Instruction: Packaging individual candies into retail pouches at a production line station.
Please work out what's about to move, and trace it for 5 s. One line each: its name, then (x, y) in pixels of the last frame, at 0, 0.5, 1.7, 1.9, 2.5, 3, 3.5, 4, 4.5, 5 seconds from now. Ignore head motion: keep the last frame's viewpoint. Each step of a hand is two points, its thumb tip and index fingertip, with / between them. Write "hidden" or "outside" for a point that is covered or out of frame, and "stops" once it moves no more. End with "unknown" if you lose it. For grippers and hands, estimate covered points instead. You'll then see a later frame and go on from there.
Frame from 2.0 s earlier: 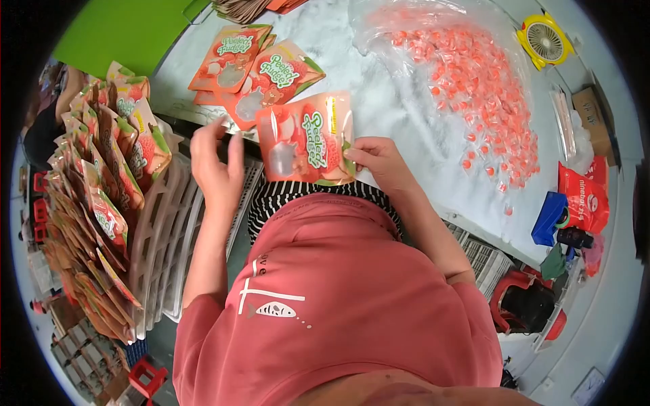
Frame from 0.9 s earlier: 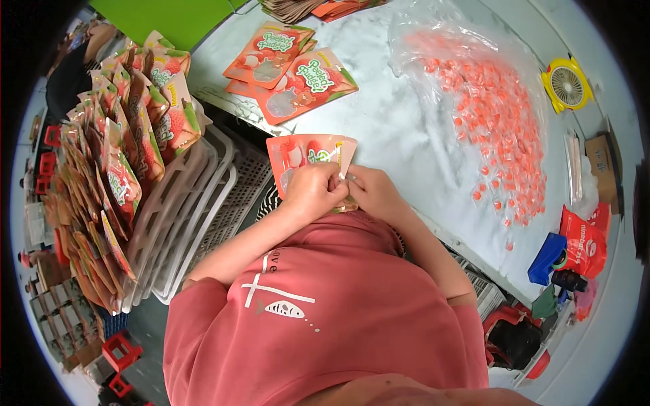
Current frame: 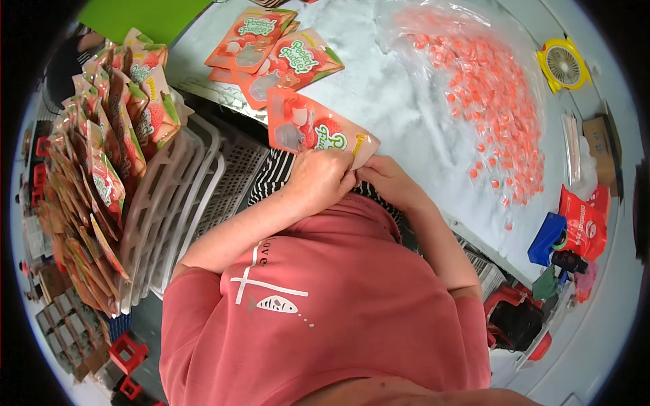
orange Peeled Fudge pouch: (319, 130) (327, 149) (328, 175) (331, 179) (341, 178) (338, 190) (329, 180) (311, 177) (311, 186) (314, 188)
bunch of wrapped red candies: hidden hidden hidden hidden hidden hidden (449, 98) (390, 125) (394, 126) (387, 123)
left hand: (350, 170)/(342, 170) (364, 183)/(356, 182) (336, 208)/(367, 160) (334, 205)/(356, 155) (340, 195)/(356, 160) (333, 185)/(340, 168) (313, 171)/(316, 167) (297, 169)/(300, 166) (295, 171)/(296, 169) (298, 175)/(299, 171)
right hand: (357, 174)/(346, 171) (349, 184)/(339, 161) (335, 193)/(323, 178) (347, 183)/(331, 169) (338, 193)/(329, 195) (356, 186)/(347, 195) (428, 100)/(435, 86) (448, 140)/(447, 128) (417, 138)/(418, 121) (387, 144)/(397, 120)

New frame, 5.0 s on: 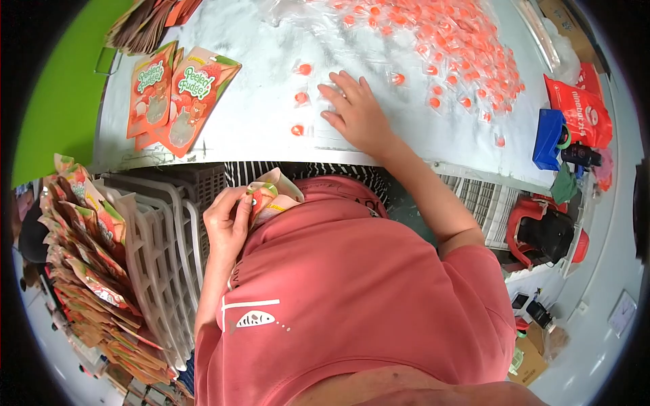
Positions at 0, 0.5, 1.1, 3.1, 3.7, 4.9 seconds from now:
bunch of wrapped red candies: (308, 98) (277, 94) (279, 100) stops
right hand: (325, 115)/(323, 86) (271, 114)/(264, 89) (356, 100)/(347, 86) (417, 109)/(422, 92) (419, 77)/(424, 64) (373, 74)/(376, 57)

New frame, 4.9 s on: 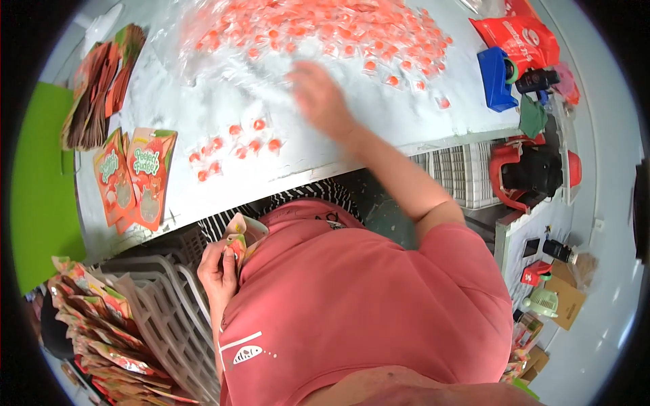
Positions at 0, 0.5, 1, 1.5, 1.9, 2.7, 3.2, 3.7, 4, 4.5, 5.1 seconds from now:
orange Peeled Fudge pouch: (242, 240) (243, 235) (245, 234) (245, 233) (244, 234) (244, 234) (243, 232) (244, 232) (245, 232) (246, 233) (220, 242)
bunch of wrapped red candies: hidden hidden (366, 89) (363, 89) (355, 88) (329, 113) (332, 117) (332, 117) (332, 117) (329, 115) (302, 128)
left hand: (227, 247)/(230, 244) (230, 245)/(231, 241) (232, 243)/(232, 241) (232, 243)/(231, 242) (231, 243)/(231, 243) (230, 242)/(231, 240) (230, 241)/(232, 238) (231, 242)/(232, 241) (231, 242)/(232, 240) (234, 244)/(235, 240) (208, 254)/(206, 247)
right hand: (296, 93)/(292, 76) (347, 82)/(343, 67) (400, 92)/(398, 84) (387, 100)/(383, 90) (381, 85)/(374, 75) (347, 107)/(342, 93) (423, 99)/(425, 89) (388, 92)/(397, 77) (380, 96)/(390, 77) (327, 133)/(326, 98) (304, 154)/(292, 129)

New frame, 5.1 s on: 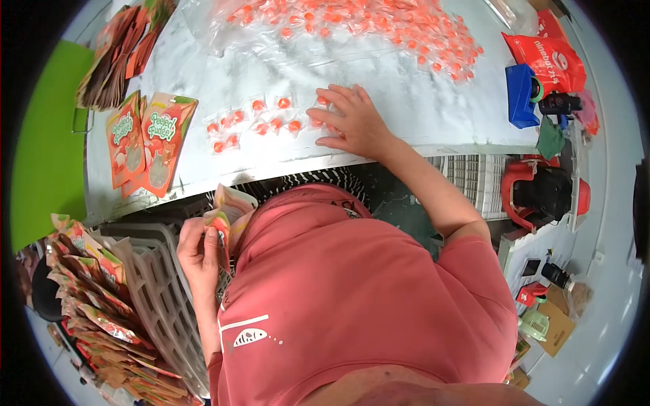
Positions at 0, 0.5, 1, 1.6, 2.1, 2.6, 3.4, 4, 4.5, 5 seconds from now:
orange Peeled Fudge pouch: (227, 218) (202, 184) (212, 157) (199, 142) (196, 137) (200, 137) (174, 140) (144, 160) (145, 158) (194, 139)
bunch of wrapped red candies: (224, 130) (224, 130) (224, 130) (224, 130) (224, 130) (224, 130) (224, 130) (214, 139) (226, 133) (217, 67)
bunch of wrapped red candies: (274, 117) (274, 117) (274, 117) (274, 117) (274, 117) (274, 117) (274, 117) (243, 131) (242, 129) (221, 64)
bunch of wrapped red candies: (323, 114) (329, 100) (235, 119) (212, 97) (207, 93) (212, 99) hidden hidden hidden hidden
left hand: (214, 228)/(213, 222) (185, 199)/(181, 190) (198, 161)/(195, 150) (186, 145)/(181, 131) (187, 140)/(183, 126) (194, 138)/(189, 125) (167, 158)/(156, 144) (138, 183)/(128, 172) (140, 181)/(130, 170) (181, 149)/(175, 135)
right hand: (323, 139)/(314, 113) (321, 108)/(315, 101) (234, 129)/(230, 125) (188, 104)/(201, 89) (181, 85)/(183, 75) (192, 81)/(187, 71) (284, 89)/(282, 65) (235, 168)/(206, 131) (236, 145)/(225, 133) (215, 37)/(210, 43)

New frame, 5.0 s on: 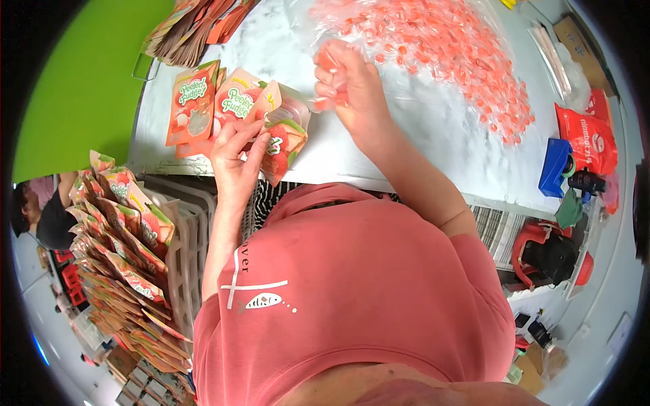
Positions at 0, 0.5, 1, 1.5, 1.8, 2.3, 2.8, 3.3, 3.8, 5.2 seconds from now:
orange Peeled Fudge pouch: (281, 132) (292, 130) (292, 126) (289, 125) (276, 125) (216, 132) (242, 130) (266, 131) (275, 130) (301, 154)
bunch of wrapped red candies: (330, 79) (325, 75) (314, 90) (301, 103) (287, 111) (218, 128) hidden hidden hidden hidden
bunch of wrapped red candies: (333, 77) (334, 70) (321, 87) hidden hidden hidden hidden hidden hidden hidden
left hand: (265, 136)/(264, 121) (281, 125)/(281, 110) (276, 127)/(275, 113) (273, 136)/(270, 120) (256, 141)/(251, 126) (202, 150)/(194, 145) (224, 151)/(217, 139) (252, 137)/(244, 123) (264, 136)/(256, 123) (285, 146)/(295, 129)
right hand: (335, 49)/(325, 51) (327, 45)/(320, 37) (319, 69)/(306, 66) (308, 68)/(288, 36) (347, 46)/(302, 29) (286, 129)/(281, 107) (298, 109)/(296, 98) (268, 110)/(265, 94) (291, 125)/(284, 117) (325, 171)/(316, 157)

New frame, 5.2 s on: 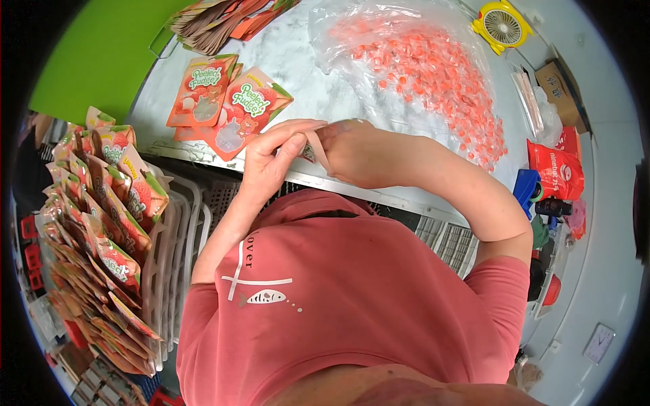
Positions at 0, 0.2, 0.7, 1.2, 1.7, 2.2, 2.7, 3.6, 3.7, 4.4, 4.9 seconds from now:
orange Peeled Fudge pouch: (315, 148) (316, 143) (311, 141) (317, 144) (318, 155) (313, 154) (323, 163) (310, 154) (309, 150) (301, 121) (309, 121)
left hand: (306, 136)/(315, 125) (297, 135)/(307, 126) (286, 133)/(299, 127) (280, 142)/(290, 136) (281, 131)/(289, 127) (296, 135)/(298, 124) (311, 142)/(317, 142) (293, 130)/(299, 125) (289, 128)/(295, 121) (263, 147)/(268, 139) (256, 149)/(250, 131)
right hand: (332, 169)/(325, 155) (341, 171)/(331, 147) (347, 174)/(342, 158) (352, 165)/(350, 153) (354, 143)/(343, 127) (345, 138)/(350, 136) (326, 154)/(343, 143) (332, 146)/(330, 142) (334, 143)/(330, 137) (339, 117)/(332, 112) (337, 123)/(337, 117)

